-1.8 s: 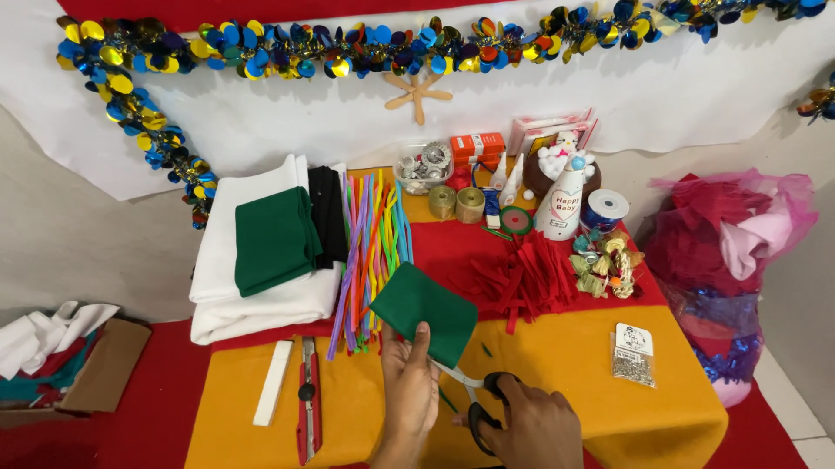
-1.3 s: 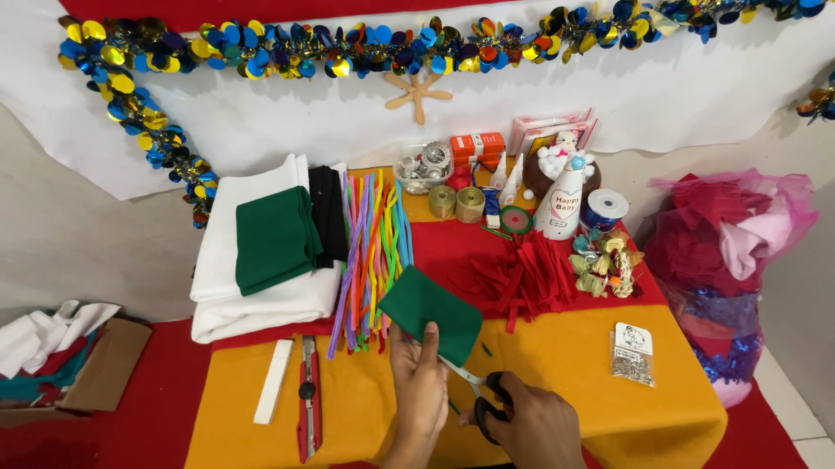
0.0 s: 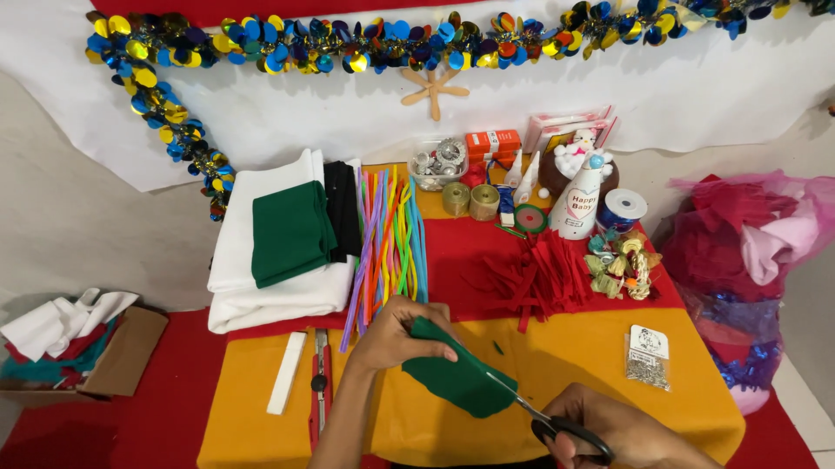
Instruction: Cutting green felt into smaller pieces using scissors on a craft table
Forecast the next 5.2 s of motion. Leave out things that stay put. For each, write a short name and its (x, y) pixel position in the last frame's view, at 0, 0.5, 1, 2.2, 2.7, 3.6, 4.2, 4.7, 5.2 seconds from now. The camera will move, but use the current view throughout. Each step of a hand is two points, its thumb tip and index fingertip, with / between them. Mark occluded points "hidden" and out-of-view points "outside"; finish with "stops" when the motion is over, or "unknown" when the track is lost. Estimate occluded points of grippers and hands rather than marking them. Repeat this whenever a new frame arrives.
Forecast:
black-handled scissors: (545, 422) (559, 430) (551, 418) (545, 396) (544, 396) (530, 386) (574, 319) (540, 362) (549, 349)
green felt piece: (459, 373) (467, 374) (481, 382) (494, 396) (495, 398) (498, 408) (476, 373) (478, 376) (466, 327)
left hand: (456, 358)/(457, 344) (461, 366)/(465, 350) (475, 375)/(478, 356) (495, 392)/(496, 371) (499, 394)/(488, 381) (510, 397)/(492, 382) (464, 328)/(459, 306) (449, 329)/(446, 326) (435, 312)/(432, 313)
right hand: (543, 454)/(573, 457) (583, 453)/(594, 460) (550, 450)/(572, 455) (566, 441)/(587, 429) (566, 442)/(583, 420) (533, 417)/(551, 414) (557, 330)/(552, 327) (526, 366)/(539, 345) (532, 359)/(527, 320)

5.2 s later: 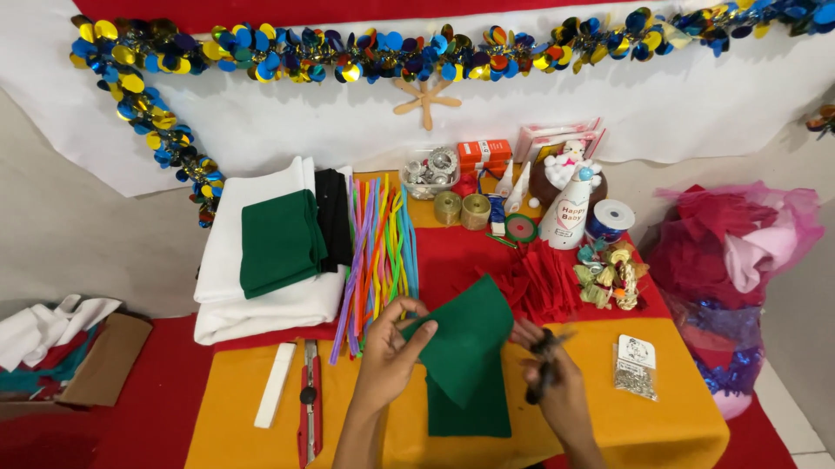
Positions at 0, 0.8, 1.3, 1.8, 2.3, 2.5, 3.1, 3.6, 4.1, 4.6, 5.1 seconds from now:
black-handled scissors: (544, 357) (534, 370) (518, 333) (520, 342) (495, 414) (482, 415) (481, 413) (485, 410) (490, 404) (491, 395) (495, 392)
green felt piece: (463, 336) (456, 359) (456, 362) (443, 367) (425, 342) (427, 345) (432, 348) (432, 349) (436, 349) (433, 352) (434, 356)
left hand: (433, 321)/(430, 322) (419, 350)/(441, 323) (451, 412)/(450, 383) (479, 416)/(451, 367) (453, 352)/(415, 336) (458, 355)/(428, 341) (462, 360)/(446, 355) (465, 360)/(439, 347) (473, 365)/(451, 354) (480, 373)/(459, 359) (486, 382)/(455, 362)
right hand: (527, 366)/(522, 327) (518, 365)/(499, 354) (472, 347)/(490, 343) (478, 355)/(509, 373) (483, 446)/(477, 423) (457, 437)/(467, 431) (455, 437)/(471, 433) (465, 434)/(472, 444) (470, 424)/(467, 431) (475, 417)/(472, 426) (483, 411)/(479, 427)

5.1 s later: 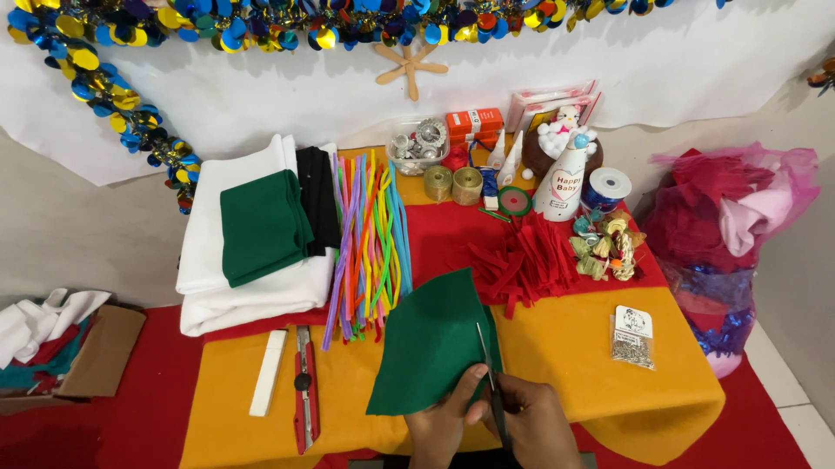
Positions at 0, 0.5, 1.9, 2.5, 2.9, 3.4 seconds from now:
black-handled scissors: (492, 379) (489, 380) (492, 373) (478, 367) (483, 358) (483, 353)
green felt piece: (428, 345) (426, 348) (424, 356) (412, 359) (416, 359) (419, 356)
left hand: (482, 370)/(450, 350) (442, 362)/(412, 347) (454, 380)/(421, 355) (443, 383)/(410, 357) (449, 383)/(419, 357) (449, 377)/(427, 352)
right hand: (480, 399)/(477, 416) (479, 410)/(474, 418) (475, 394)/(471, 403) (458, 379)/(456, 390) (464, 379)/(461, 384) (467, 364)/(463, 381)

